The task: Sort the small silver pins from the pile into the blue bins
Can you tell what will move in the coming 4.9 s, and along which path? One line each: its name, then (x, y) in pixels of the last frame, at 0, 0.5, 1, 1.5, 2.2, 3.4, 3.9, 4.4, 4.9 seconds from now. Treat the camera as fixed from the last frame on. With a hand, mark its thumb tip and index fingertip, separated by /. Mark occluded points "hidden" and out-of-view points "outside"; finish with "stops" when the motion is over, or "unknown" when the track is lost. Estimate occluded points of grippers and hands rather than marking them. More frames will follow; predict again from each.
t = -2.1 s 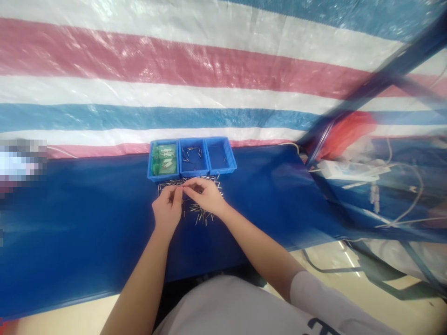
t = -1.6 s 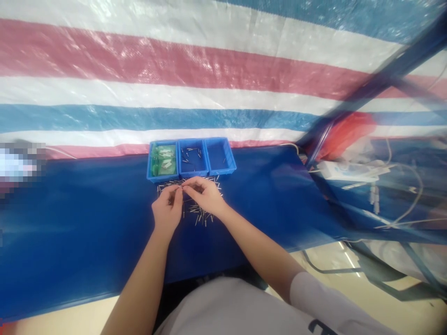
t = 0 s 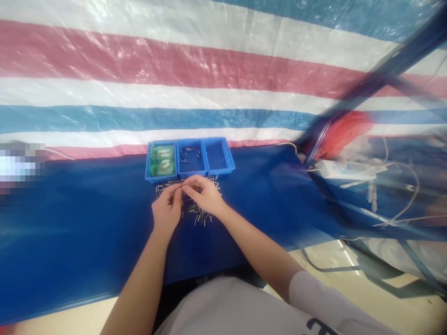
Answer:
left hand: (180, 191)/(180, 184) (181, 190)/(180, 184) (184, 191)/(182, 186) (178, 191)/(181, 190) (188, 193)/(182, 187) (183, 192)/(182, 186) (182, 192)/(181, 186) (180, 191)/(180, 189) (179, 190)/(181, 193)
right hand: (184, 187)/(184, 186) (183, 185)/(187, 191) (186, 182)/(190, 195) (183, 187)/(184, 188) (184, 184)/(186, 191) (186, 183)/(188, 194) (186, 183)/(188, 194) (185, 187)/(183, 187) (184, 190)/(181, 187)

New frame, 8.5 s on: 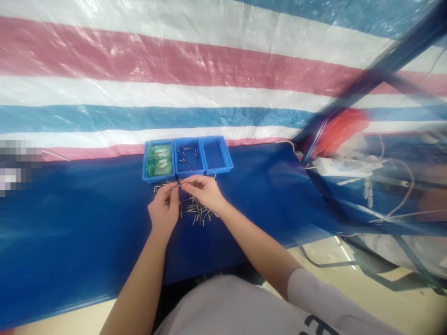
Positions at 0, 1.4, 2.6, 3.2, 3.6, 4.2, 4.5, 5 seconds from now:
small dark pin with silver tip: (180, 184) (197, 164) hidden hidden hidden hidden hidden hidden
right hand: (182, 186)/(182, 183) (202, 166)/(199, 165) (185, 193)/(178, 191) (185, 193)/(179, 191) (186, 193)/(179, 192) (184, 186)/(179, 183) (183, 186)/(179, 181) (182, 188)/(178, 178)

